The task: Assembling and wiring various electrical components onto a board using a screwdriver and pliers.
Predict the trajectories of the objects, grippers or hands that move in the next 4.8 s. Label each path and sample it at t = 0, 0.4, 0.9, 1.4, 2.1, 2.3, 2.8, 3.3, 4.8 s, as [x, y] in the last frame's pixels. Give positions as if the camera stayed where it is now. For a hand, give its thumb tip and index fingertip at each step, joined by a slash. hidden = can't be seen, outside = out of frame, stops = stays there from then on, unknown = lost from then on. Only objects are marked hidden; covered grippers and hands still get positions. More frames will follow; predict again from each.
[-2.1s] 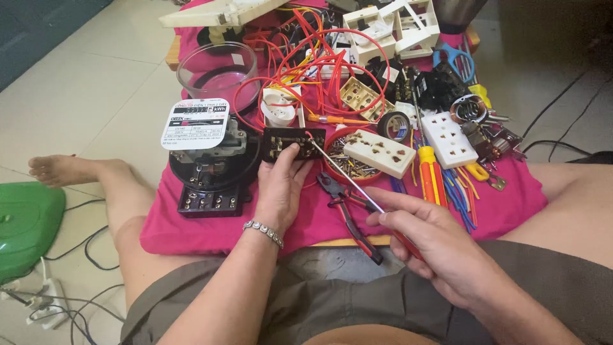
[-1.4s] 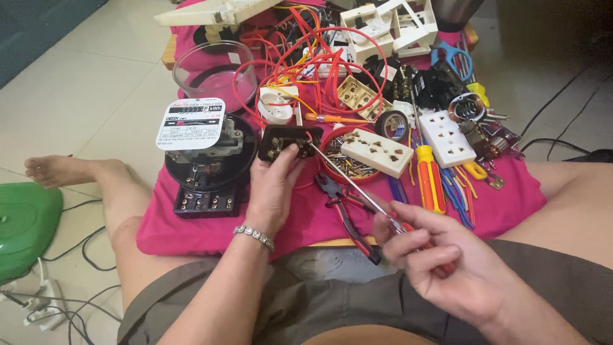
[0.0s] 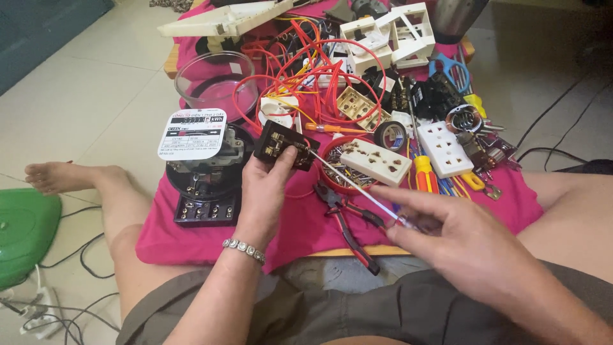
long screwdriver with red and blue handle: [383, 207] [381, 197] [388, 197] [388, 196] [380, 204] [380, 204] [388, 218] [382, 227] [380, 212]
left hand: [290, 154]/[291, 146] [289, 154]/[290, 145] [292, 155]/[292, 146] [293, 154]/[295, 147] [283, 147]/[286, 144] [284, 148]/[289, 143] [287, 147]/[288, 135] [293, 151]/[296, 144] [300, 153]/[304, 147]
right hand: [394, 237]/[373, 197] [400, 229]/[391, 198] [397, 226]/[396, 187] [413, 218]/[401, 206] [405, 231]/[390, 214] [405, 229]/[392, 214] [410, 226]/[387, 219] [393, 241]/[369, 234] [390, 226]/[386, 226]

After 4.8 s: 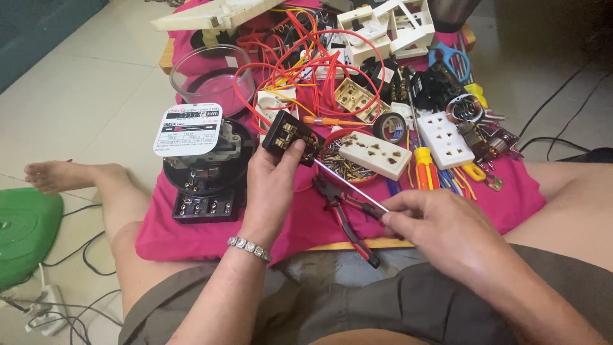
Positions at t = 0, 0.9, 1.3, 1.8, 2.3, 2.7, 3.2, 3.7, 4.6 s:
black switch block with brass terminals: [292, 138] [300, 139] [302, 139] [279, 142] [294, 146] [298, 146] [295, 146] [292, 149] [301, 136]
long screwdriver with red and blue handle: [379, 206] [385, 200] [378, 195] [448, 157] [443, 162] [439, 166] [434, 171] stops
orange tester screwdriver: [336, 122] [336, 122] [336, 122] [336, 122] [331, 118] [332, 116] [376, 85] [364, 169] [352, 191]
left hand: [298, 147]/[302, 141] [306, 147]/[308, 144] [309, 148]/[311, 142] [276, 141]/[280, 139] [294, 144]/[290, 140] [300, 145]/[297, 143] [291, 145]/[297, 143] [288, 147]/[294, 142] [298, 141]/[299, 135]
right hand: [390, 220]/[387, 220] [389, 212]/[389, 205] [387, 203]/[388, 209] [442, 154]/[448, 145] [362, 122]/[360, 120] [362, 120]/[360, 120] [418, 64]/[416, 69] [367, 147]/[365, 146] [334, 158]/[330, 149]

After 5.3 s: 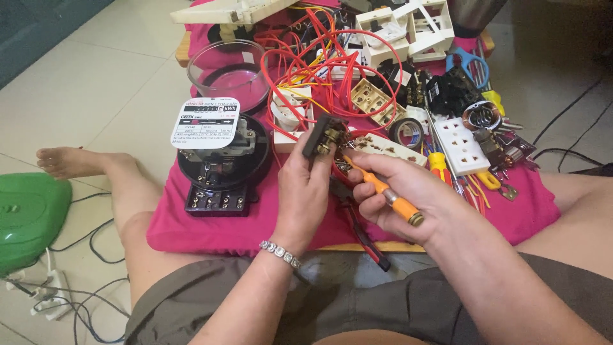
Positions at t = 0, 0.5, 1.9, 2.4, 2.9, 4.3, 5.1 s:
orange tester screwdriver: [382, 189] [381, 187] [386, 190] [388, 192] [379, 201] hidden [378, 156]
red wire: [261, 81] [261, 81] [261, 81] [261, 81] [261, 81] [251, 99] [251, 120]
left hand: [330, 151]/[330, 131] [317, 140]/[318, 128] [321, 143]/[326, 137] [318, 140]/[325, 139] [321, 138]/[329, 142] [322, 140]/[328, 144] [317, 138]/[321, 138]
right hand: [359, 159]/[344, 155] [354, 157]/[344, 151] [357, 157]/[347, 153] [358, 161]/[349, 154] [358, 171]/[350, 156] [364, 167]/[352, 147] [352, 167]/[350, 145]

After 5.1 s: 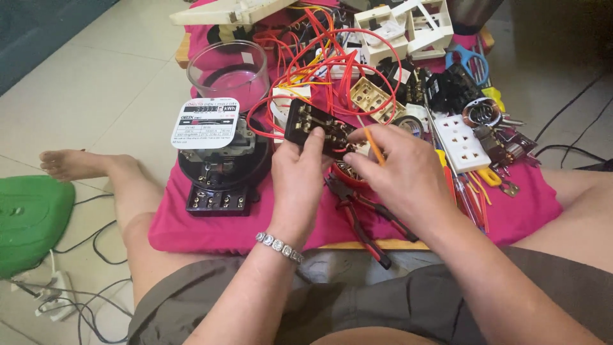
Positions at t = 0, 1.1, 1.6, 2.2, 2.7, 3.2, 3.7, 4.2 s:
black switch block with brass terminals: [320, 128] [311, 117] [311, 113] [312, 113] [312, 114] [314, 114] [325, 119] [325, 118]
orange tester screwdriver: [376, 151] [375, 156] [379, 157] [381, 186] [398, 170] [386, 155] [407, 177] [400, 182]
red wire: [247, 116] [242, 116] [242, 112] [242, 113] [245, 115] [245, 115] [252, 98] [254, 93]
left hand: [317, 134]/[321, 135] [309, 124]/[316, 126] [308, 122]/[314, 122] [310, 122]/[315, 124] [306, 124]/[314, 126] [308, 123]/[314, 121] [320, 128]/[327, 118] [318, 128]/[329, 124]
right hand: [352, 163]/[349, 141] [352, 156]/[351, 157] [346, 166]/[357, 136] [353, 150]/[344, 151] [362, 142]/[361, 146] [360, 152]/[358, 148] [392, 128]/[373, 130] [375, 144]/[367, 117]

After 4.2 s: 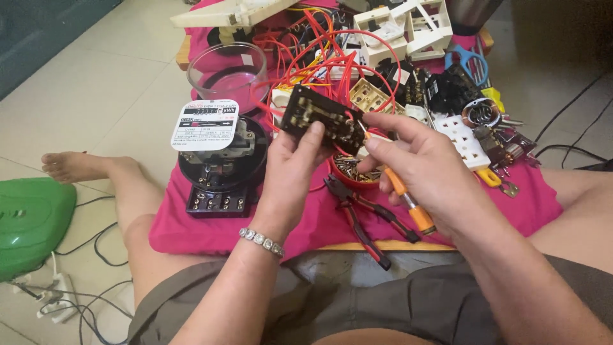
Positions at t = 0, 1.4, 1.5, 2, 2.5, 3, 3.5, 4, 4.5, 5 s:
orange tester screwdriver: [397, 182] [393, 186] [395, 187] [397, 191] [370, 148] [367, 141] [385, 138] [399, 170] [392, 135] [409, 173]
red wire: [251, 95] [251, 103] [251, 103] [253, 99] [250, 89] [247, 103] [251, 100] [253, 95] [252, 83] [263, 76]
left hand: [316, 129]/[327, 125] [312, 126]/[319, 118] [312, 126]/[320, 120] [319, 128]/[324, 119] [324, 124]/[326, 119] [314, 120]/[318, 112] [327, 126]/[327, 117] [318, 124]/[323, 114] [314, 122]/[322, 114] [325, 124]/[328, 118]
right hand: [373, 145]/[364, 118] [366, 149]/[352, 128] [369, 150]/[352, 130] [373, 154]/[357, 133] [370, 156]/[361, 137] [376, 154]/[361, 121] [360, 142]/[368, 137] [380, 123]/[377, 130] [369, 138]/[364, 112] [382, 128]/[373, 135]

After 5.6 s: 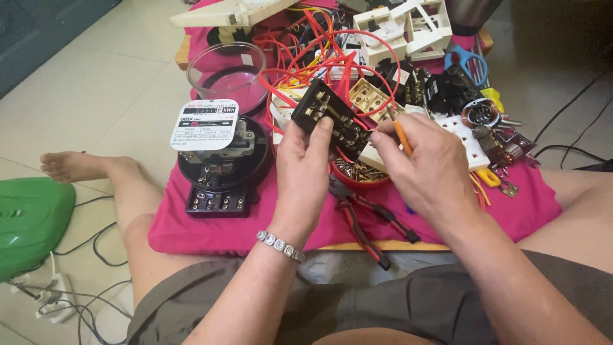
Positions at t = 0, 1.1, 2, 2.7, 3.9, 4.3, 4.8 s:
black switch block with brass terminals: [331, 118] [349, 124] [419, 106] [346, 128] [440, 94] [426, 110] [426, 110]
orange tester screwdriver: [404, 142] [390, 140] [444, 122] [408, 154] [482, 119] [493, 94] [503, 92]
cream power strip with scorch marks: [372, 156] [372, 156] [372, 156] [372, 156] [446, 94] [452, 92] [451, 100]
red wire: [260, 80] [242, 113] [242, 124] stops
black plastic cover: [450, 90] [450, 90] [450, 90] [450, 90] [450, 90] [456, 64] [457, 76]
left hand: [326, 126]/[330, 126] [271, 119]/[311, 115] [354, 123]/[357, 118] [334, 126]/[343, 127] [414, 115]/[413, 103] [402, 121]/[400, 119] [403, 134]/[405, 119]
right hand: [380, 140]/[384, 140] [349, 164]/[366, 114] [411, 136]/[429, 132] [388, 187]/[402, 144] [447, 104]/[457, 101] [478, 103]/[481, 107] [476, 106]/[482, 113]

